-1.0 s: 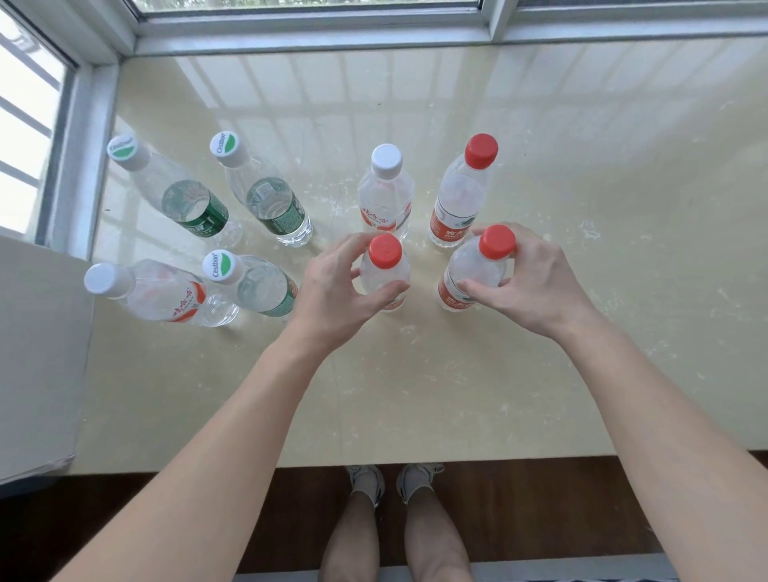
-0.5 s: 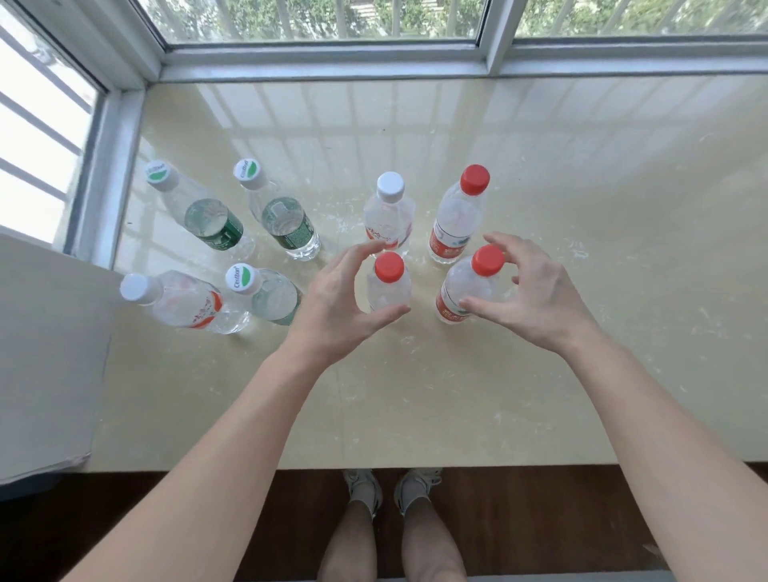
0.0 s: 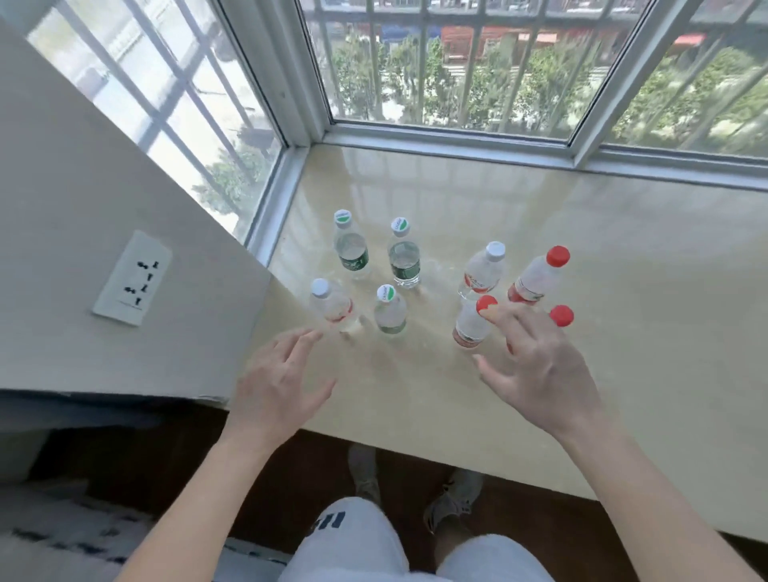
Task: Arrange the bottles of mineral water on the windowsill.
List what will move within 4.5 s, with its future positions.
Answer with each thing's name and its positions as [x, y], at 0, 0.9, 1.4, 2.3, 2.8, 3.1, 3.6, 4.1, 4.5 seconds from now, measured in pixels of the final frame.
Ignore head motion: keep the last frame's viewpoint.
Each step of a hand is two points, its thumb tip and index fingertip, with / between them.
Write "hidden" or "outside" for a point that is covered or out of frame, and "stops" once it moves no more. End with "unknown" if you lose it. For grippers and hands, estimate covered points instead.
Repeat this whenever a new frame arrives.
left hand: [332, 384]/[319, 336] [329, 305]/[322, 282] [332, 307]/[329, 278] [300, 290]/[303, 254] [353, 249]/[347, 212] [352, 247]/[350, 224] [349, 253]/[350, 226] [348, 255]/[347, 225] [336, 250]/[334, 203]
right hand: [481, 360]/[487, 319] [379, 323]/[389, 279] [367, 310]/[389, 280] [417, 309]/[430, 267] [382, 257]/[410, 225] [385, 253]/[404, 237] [382, 250]/[402, 232] [380, 255]/[400, 238] [396, 249]/[421, 215]

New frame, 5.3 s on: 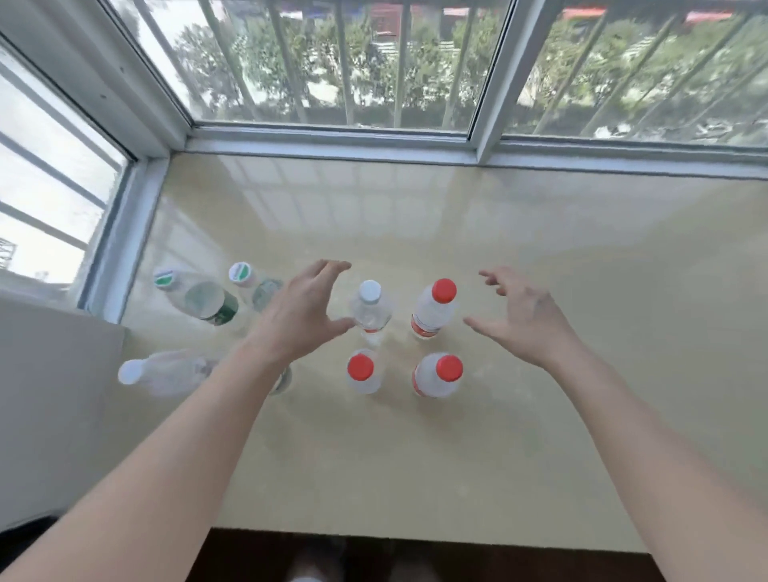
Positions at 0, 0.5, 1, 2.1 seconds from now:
left hand: [352, 319]/[346, 264] [368, 329]/[383, 283] [384, 319]/[387, 279] [386, 312]/[381, 282]
right hand: [467, 322]/[481, 277] [415, 325]/[431, 284] [416, 321]/[430, 279] [414, 308]/[433, 286]

